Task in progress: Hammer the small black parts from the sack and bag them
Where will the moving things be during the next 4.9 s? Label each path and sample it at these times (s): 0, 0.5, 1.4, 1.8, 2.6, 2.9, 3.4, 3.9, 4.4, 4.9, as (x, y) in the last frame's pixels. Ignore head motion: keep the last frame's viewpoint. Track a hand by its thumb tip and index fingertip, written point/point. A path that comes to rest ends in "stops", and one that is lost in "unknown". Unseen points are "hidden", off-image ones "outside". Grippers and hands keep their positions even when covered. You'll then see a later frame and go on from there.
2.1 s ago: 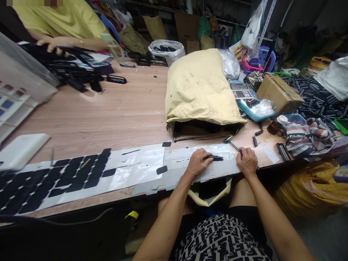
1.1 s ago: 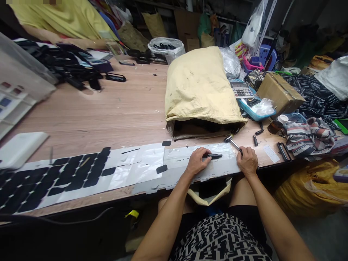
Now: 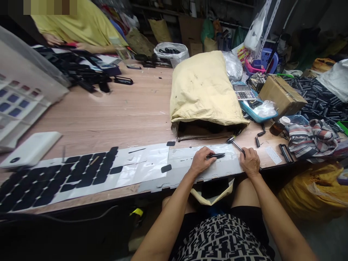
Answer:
small metal hammer: (238, 147) (230, 162) (229, 158) (238, 148) (237, 149) (237, 149) (237, 150) (238, 149) (227, 162) (220, 164)
left hand: (215, 157)/(215, 155) (214, 158)/(214, 157) (214, 158)/(214, 156) (215, 157)/(215, 156) (213, 180)/(215, 177) (210, 136)/(213, 132) (211, 139)/(211, 137) (215, 158)/(215, 155) stops
right hand: (243, 153)/(242, 149) (236, 170)/(232, 164) (235, 165)/(232, 159) (243, 154)/(243, 150) (243, 156)/(242, 151) (243, 157)/(242, 152) (242, 157)/(242, 152) (243, 156)/(243, 151) (233, 169)/(229, 162) (228, 170)/(223, 164)

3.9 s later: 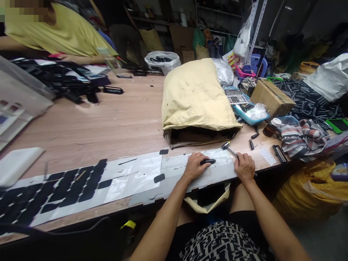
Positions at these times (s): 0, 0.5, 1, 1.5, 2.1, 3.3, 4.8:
small metal hammer: (233, 152) (222, 167) (215, 169) (230, 155) (229, 155) (229, 155) (218, 166)
slim black plastic part: (209, 162) (208, 161) (207, 161) (208, 162) (214, 198) hidden hidden
slim black plastic part: hidden hidden hidden hidden hidden (210, 151) (209, 159)
left hand: (210, 163)/(210, 160) (209, 163)/(209, 161) (209, 163)/(208, 162) (210, 163)/(209, 161) (212, 198)/(214, 195) (210, 154)/(209, 152) (210, 162)/(209, 160)
right hand: (238, 159)/(238, 154) (228, 174)/(224, 167) (223, 175)/(218, 169) (235, 161)/(233, 156) (235, 162)/(234, 157) (235, 162)/(234, 158) (225, 172)/(221, 166)

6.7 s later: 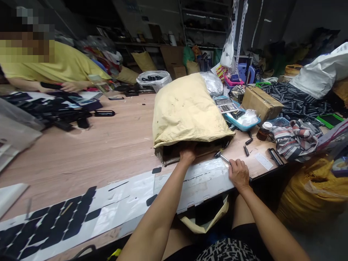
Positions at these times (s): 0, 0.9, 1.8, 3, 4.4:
small metal hammer: (225, 159) (225, 159) (220, 171) (226, 158) (226, 159)
slim black plastic part: hidden (205, 175) (205, 173) (205, 170) (206, 211)
left hand: (196, 148)/(198, 143) (204, 176)/(205, 171) (205, 175)/(204, 173) (203, 170)/(204, 172) (206, 215)/(206, 209)
right hand: (231, 166)/(230, 162) (231, 166)/(230, 162) (228, 177)/(224, 172) (232, 164)/(231, 159) (232, 165)/(231, 160)

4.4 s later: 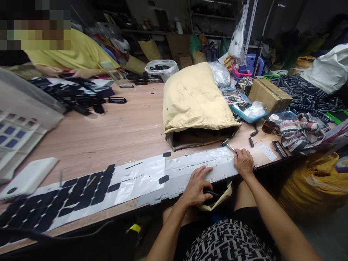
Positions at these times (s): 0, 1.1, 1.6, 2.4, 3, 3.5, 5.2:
small metal hammer: (231, 149) (231, 148) (231, 148) (223, 161) (218, 165) (232, 148) (231, 148)
left hand: (211, 197)/(211, 192) (197, 136)/(191, 138) (211, 162)/(211, 159) (209, 162)/(209, 160) (209, 162)/(209, 161) (209, 158)/(209, 159) (211, 198)/(213, 192)
right hand: (237, 155)/(236, 150) (237, 155)/(236, 151) (237, 155)/(236, 150) (231, 168)/(226, 162) (226, 170)/(221, 165) (238, 153)/(236, 149) (237, 155)/(236, 150)

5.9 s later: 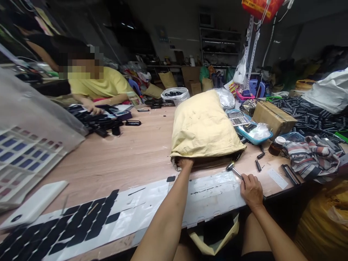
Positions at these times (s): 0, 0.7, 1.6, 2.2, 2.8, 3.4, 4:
small metal hammer: (237, 173) (237, 174) (238, 173) (237, 175) (241, 177) (229, 197) (228, 191)
slim black plastic part: hidden hidden (209, 180) (215, 188) stops
bunch of black plastic parts: hidden (203, 161) (211, 169) stops
left hand: (195, 155)/(188, 151) (208, 170)/(209, 160) (210, 182)/(212, 173) (214, 191)/(213, 185) stops
right hand: (244, 181)/(242, 176) (244, 181)/(243, 176) (244, 181)/(244, 178) (244, 181)/(244, 177) (249, 187)/(250, 187) (239, 209)/(233, 200) (237, 201)/(234, 193)

